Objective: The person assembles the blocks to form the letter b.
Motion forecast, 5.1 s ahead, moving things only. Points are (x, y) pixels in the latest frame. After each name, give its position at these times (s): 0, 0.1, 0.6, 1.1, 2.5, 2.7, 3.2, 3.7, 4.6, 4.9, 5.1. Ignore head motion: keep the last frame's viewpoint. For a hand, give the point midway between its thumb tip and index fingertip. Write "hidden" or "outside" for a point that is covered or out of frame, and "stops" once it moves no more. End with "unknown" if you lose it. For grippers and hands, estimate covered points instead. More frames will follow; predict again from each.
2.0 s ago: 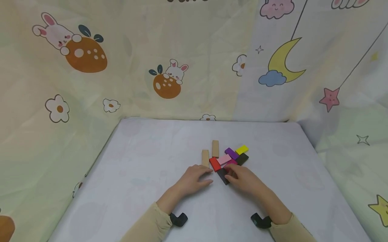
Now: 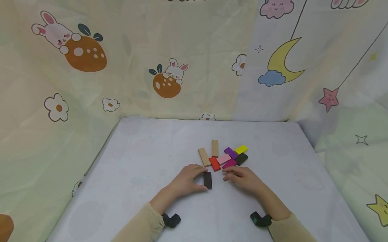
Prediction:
red block: (215, 163) (215, 163) (215, 163) (214, 165) (215, 170) (214, 167) (204, 164) (205, 159) (205, 167) stops
right hand: (225, 175) (225, 175) (225, 174) (220, 177) (217, 173) (215, 171) (206, 166) (206, 161) (207, 170) stops

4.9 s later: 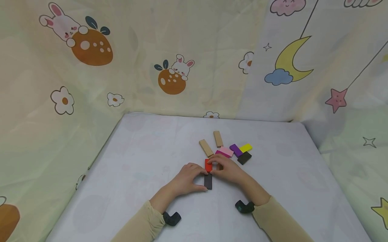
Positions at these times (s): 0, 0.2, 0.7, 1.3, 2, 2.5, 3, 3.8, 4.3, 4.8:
light pink block: (227, 151) (227, 151) (227, 151) (227, 151) (230, 144) stops
right hand: (210, 169) (210, 168) (210, 166) (212, 163) (221, 155) (215, 153) (208, 147) (207, 147) (210, 150) (210, 151)

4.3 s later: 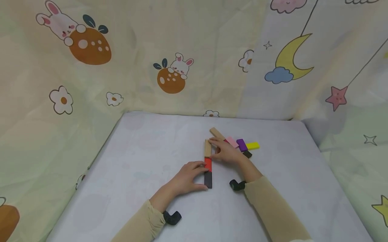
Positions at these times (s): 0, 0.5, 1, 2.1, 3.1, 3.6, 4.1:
right hand: (210, 149) (210, 150) (211, 149) (226, 142) (221, 136) stops

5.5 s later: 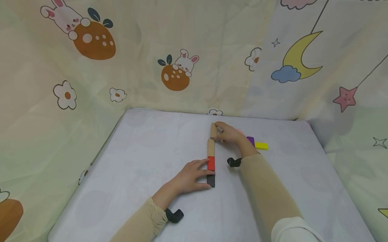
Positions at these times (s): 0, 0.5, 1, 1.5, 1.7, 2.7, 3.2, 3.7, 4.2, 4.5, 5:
magenta block: hidden hidden hidden hidden hidden hidden (236, 138) (234, 141) (234, 141) (233, 141) (225, 141)
right hand: (216, 131) (214, 132) (214, 130) (214, 131) (214, 131) (225, 138) (237, 144) (239, 142) (238, 142) (236, 141) (227, 142)

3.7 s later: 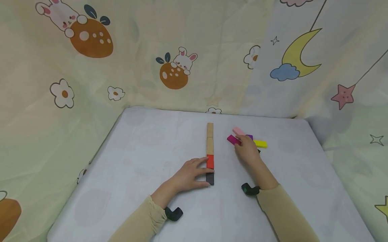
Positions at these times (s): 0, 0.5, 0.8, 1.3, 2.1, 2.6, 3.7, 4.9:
magenta block: (233, 140) (233, 140) (232, 139) (224, 140) (221, 141) stops
dark olive block: (259, 151) (259, 151) (259, 151) (259, 151) (259, 151) (259, 151) (259, 151) (252, 157)
right hand: (238, 140) (237, 140) (235, 139) (226, 141) (223, 142) (223, 142) (226, 144) (259, 152)

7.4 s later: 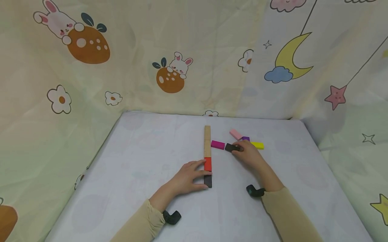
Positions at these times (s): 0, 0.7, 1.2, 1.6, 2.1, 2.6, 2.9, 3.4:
right hand: (234, 150) (234, 150) (233, 150) (233, 150) (239, 147) (263, 145) (263, 146) (256, 144)

